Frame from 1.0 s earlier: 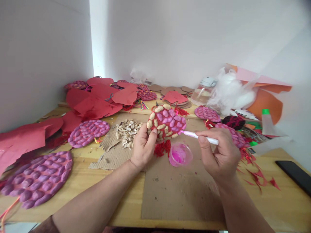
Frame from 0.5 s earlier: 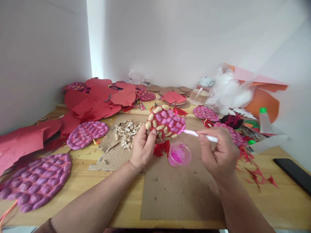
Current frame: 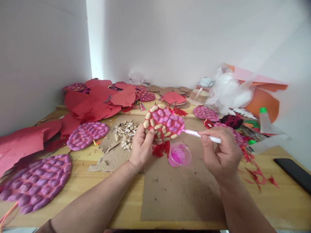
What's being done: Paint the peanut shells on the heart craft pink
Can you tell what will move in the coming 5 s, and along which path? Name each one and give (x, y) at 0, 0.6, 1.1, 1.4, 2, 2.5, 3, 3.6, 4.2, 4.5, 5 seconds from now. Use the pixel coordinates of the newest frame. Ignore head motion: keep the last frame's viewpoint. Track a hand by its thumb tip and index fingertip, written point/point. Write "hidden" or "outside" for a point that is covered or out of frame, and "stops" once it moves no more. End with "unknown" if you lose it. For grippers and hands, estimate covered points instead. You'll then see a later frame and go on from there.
right hand: (201, 136)/(200, 135) (205, 136)/(204, 134) (208, 138)/(205, 136) (206, 139)/(204, 138) (208, 139)/(204, 136) (211, 133)/(206, 132) (213, 132)/(207, 131) (210, 134)/(206, 133) (210, 135)/(206, 133) stops

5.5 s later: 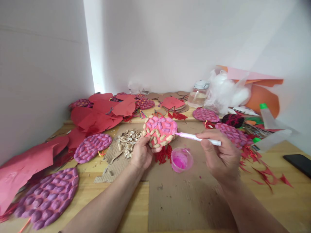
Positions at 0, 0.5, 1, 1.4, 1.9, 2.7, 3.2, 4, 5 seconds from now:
white paint brush pen: (198, 138) (196, 138) (196, 137) (195, 137) (199, 136) (201, 142) (185, 155) (182, 155) (197, 139)
right hand: (202, 140)/(198, 137) (199, 138)/(195, 137) (199, 138)/(196, 135) (199, 139)/(196, 136) (201, 139)/(199, 136) (203, 137)/(202, 137) (183, 155)/(183, 157) (181, 155)/(181, 159) (199, 142)/(197, 138)

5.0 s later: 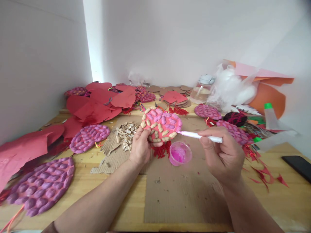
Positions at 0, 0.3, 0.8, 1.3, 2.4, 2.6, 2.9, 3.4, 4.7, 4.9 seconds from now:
right hand: (202, 138)/(200, 134) (198, 139)/(197, 136) (197, 140)/(197, 137) (195, 140)/(195, 137) (200, 139)/(199, 135) (200, 139)/(199, 136) (202, 138)/(201, 135) (204, 136)/(204, 133) (207, 134)/(205, 133) (209, 134)/(205, 134)

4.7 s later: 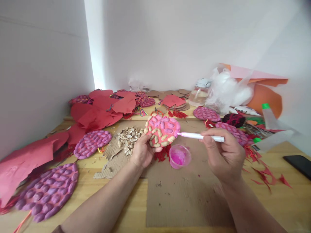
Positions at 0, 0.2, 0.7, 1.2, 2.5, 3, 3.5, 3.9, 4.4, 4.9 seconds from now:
left hand: (152, 134)/(153, 133) (152, 134)/(152, 133) (152, 134)/(153, 132) (152, 134)/(153, 131) (152, 135)/(153, 133) (152, 135)/(153, 134) (152, 135)/(153, 134) (152, 134)/(153, 131) (157, 135)/(154, 135) (159, 134)/(156, 134)

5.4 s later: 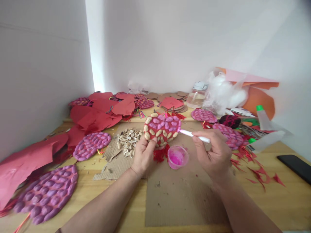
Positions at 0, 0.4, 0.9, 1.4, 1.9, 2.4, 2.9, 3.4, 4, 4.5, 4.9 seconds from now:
white paint brush pen: (194, 135) (192, 137) (193, 138) (185, 148) (179, 154) (194, 138) (191, 137) (188, 141) (193, 137) stops
right hand: (195, 137)/(194, 136) (193, 138)/(192, 138) (193, 138)/(193, 139) (183, 147)/(185, 149) (178, 153)/(178, 157) (196, 138)/(195, 137) (191, 138)/(190, 137) (189, 140)/(188, 141) (192, 138)/(192, 139) stops

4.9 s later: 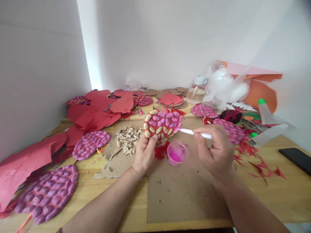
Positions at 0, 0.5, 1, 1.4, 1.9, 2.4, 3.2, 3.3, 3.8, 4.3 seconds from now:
white paint brush pen: (194, 133) (196, 133) (195, 132) (199, 130) (197, 131) (195, 132) (198, 131) (195, 132) (190, 136) (187, 138)
left hand: (158, 133)/(158, 129) (157, 133)/(157, 130) (157, 132)/(156, 130) (158, 132)/(155, 131) (158, 132)/(154, 134) (158, 132)/(154, 134) (157, 132)/(154, 133) (157, 132)/(154, 133) (157, 132)/(156, 131) (157, 132)/(157, 130)
right hand: (195, 134)/(194, 134) (197, 133)/(195, 133) (199, 132)/(197, 132) (201, 130)/(199, 129) (201, 130)/(198, 129) (198, 132)/(196, 132) (200, 131)/(198, 130) (200, 132)/(197, 131) (191, 137)/(189, 136) (188, 139)/(187, 139)

